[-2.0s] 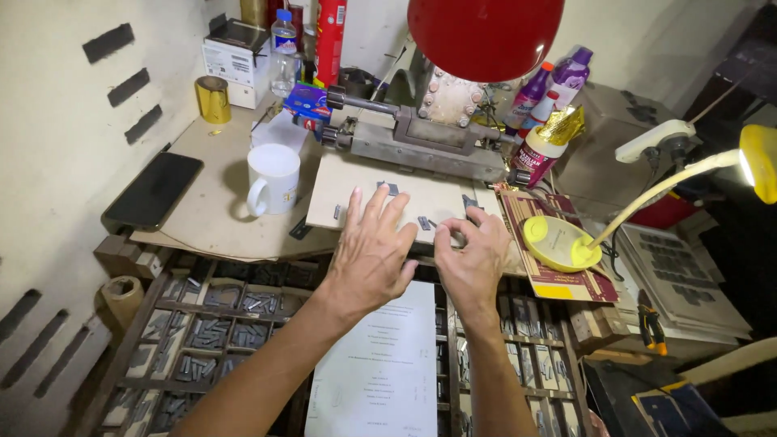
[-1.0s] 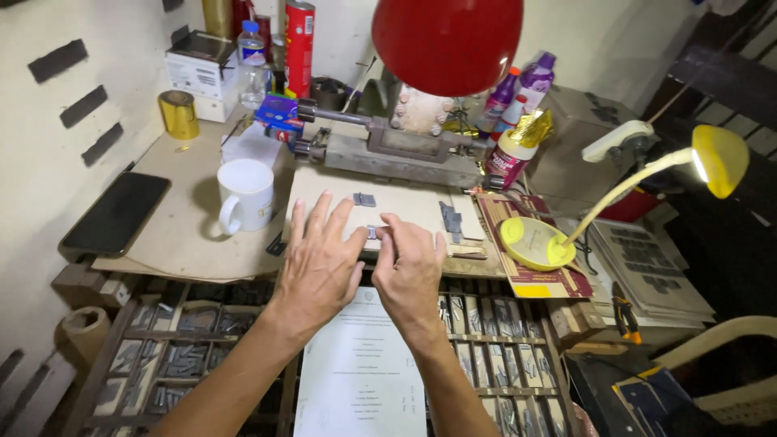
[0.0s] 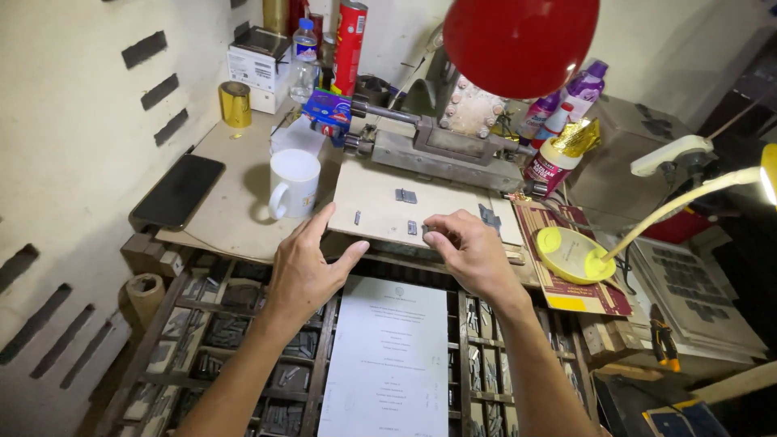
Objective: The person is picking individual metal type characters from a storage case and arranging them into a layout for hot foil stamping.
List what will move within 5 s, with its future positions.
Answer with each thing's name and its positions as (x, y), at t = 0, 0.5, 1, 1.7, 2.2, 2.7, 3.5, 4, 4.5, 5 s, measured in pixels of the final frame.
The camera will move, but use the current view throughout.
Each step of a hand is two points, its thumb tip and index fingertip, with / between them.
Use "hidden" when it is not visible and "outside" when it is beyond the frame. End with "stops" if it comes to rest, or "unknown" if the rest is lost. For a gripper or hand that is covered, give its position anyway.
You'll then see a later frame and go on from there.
left hand: (366, 244)/(333, 201) (355, 239)/(336, 202) (348, 239)/(339, 210) (282, 348)/(275, 319) outside outside outside outside outside outside/(394, 433)
right hand: (429, 235)/(424, 223) (426, 228)/(419, 214) (489, 254)/(486, 249) (504, 357)/(498, 357) (496, 433)/(495, 426) unknown

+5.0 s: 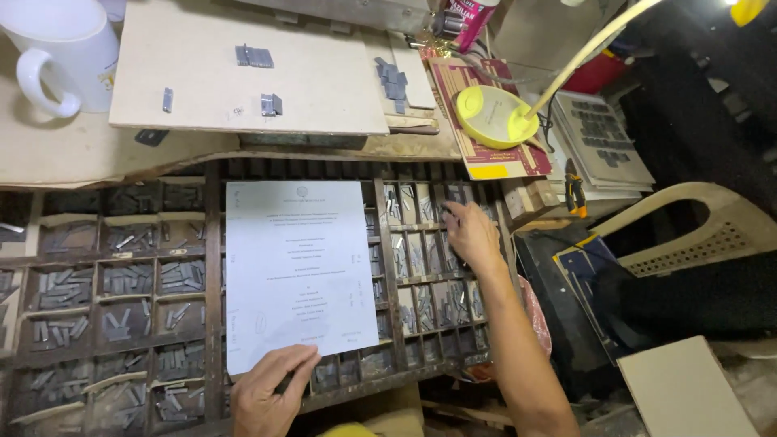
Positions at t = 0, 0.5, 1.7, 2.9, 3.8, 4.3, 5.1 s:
gathered row of metal type: (316, 353) (318, 346) (399, 331) (355, 356) (410, 350) (383, 356) (370, 359)
metal type piece: (444, 214) (439, 264) (416, 320) hidden hidden hidden hidden
metal type piece: hidden hidden hidden (491, 267) (420, 342) hidden hidden
left hand: (315, 361)/(314, 348) (319, 360)/(315, 339) (387, 353)/(398, 333) (353, 368)/(354, 351) (394, 369)/(408, 353) (373, 378)/(385, 356) (365, 371)/(373, 355)
right hand: (448, 217)/(447, 204) (441, 263)/(438, 257) (431, 325)/(420, 326) (491, 270)/(487, 267) (436, 340)/(426, 348) (417, 352)/(406, 343) (421, 265)/(418, 262)

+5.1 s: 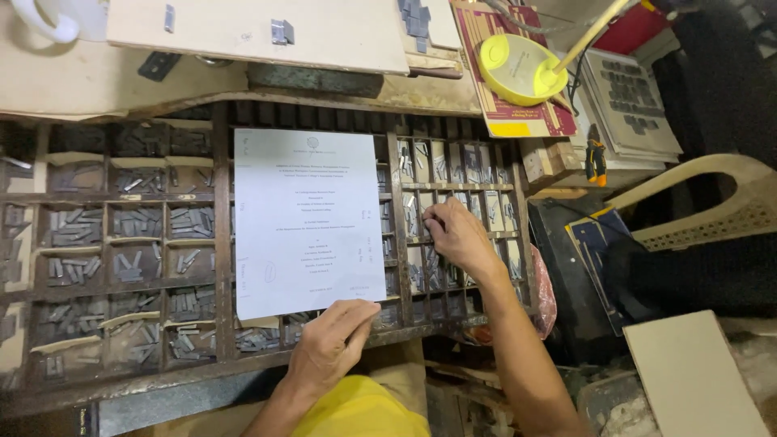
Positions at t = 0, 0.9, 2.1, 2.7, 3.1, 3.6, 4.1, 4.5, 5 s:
gathered row of metal type: (374, 311) (373, 310) (394, 285) (391, 286) (392, 292) (383, 298) (383, 298) (372, 312) (369, 310)
metal type piece: hidden (426, 220) (418, 272) (400, 286) hidden hidden hidden hidden hidden
left hand: (369, 322)/(377, 307) (369, 319)/(376, 306) (392, 294)/(398, 284) (385, 296)/(392, 278) (383, 308)/(387, 287) (387, 310)/(382, 280) (386, 309)/(385, 285) (369, 318)/(373, 309) (366, 321)/(368, 305)
right hand: (429, 224)/(427, 221) (429, 222)/(427, 221) (429, 270)/(429, 263) (407, 291)/(404, 289) (408, 301)/(402, 304) (415, 302)/(397, 297) (407, 311)/(392, 310) (463, 290)/(457, 285) (515, 218)/(511, 204)

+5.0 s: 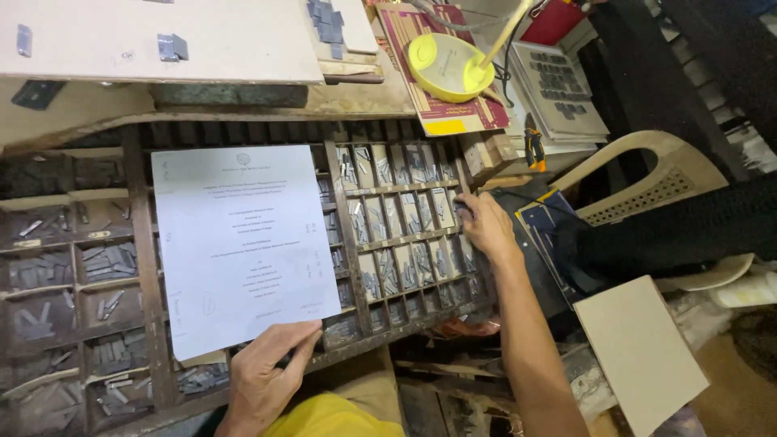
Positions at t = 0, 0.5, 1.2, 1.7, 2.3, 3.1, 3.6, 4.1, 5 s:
gathered row of metal type: (319, 328) (315, 326) (354, 315) (326, 330) (306, 336) (304, 340) (301, 341) (312, 346) (229, 324)
metal type piece: (459, 203) (452, 236) (366, 316) hidden hidden hidden hidden hidden hidden
metal type piece: hidden hidden hidden hidden (365, 282) (360, 321) (345, 326) (320, 342) hidden
left hand: (318, 340)/(318, 323) (317, 337)/(316, 322) (357, 332)/(347, 304) (326, 348)/(329, 325) (311, 341)/(302, 314) (311, 347)/(293, 317) (310, 348)/(294, 322) (317, 353)/(305, 328) (242, 357)/(207, 312)
right hand: (462, 213)/(457, 199) (459, 234)/(453, 237) (383, 315)/(374, 316) (377, 332)/(367, 325) (367, 288)/(365, 279) (367, 324)/(366, 319) (359, 326)/(351, 321) (329, 338)/(322, 338) unknown

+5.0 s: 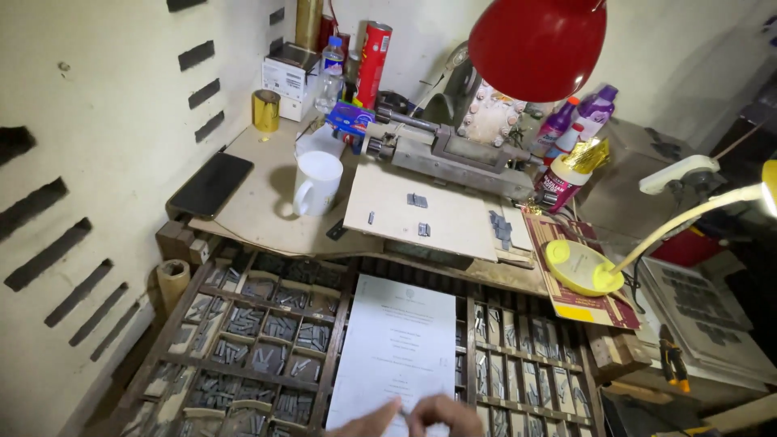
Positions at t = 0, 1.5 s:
left hand: outside/(392, 393) (403, 261)/(415, 228)

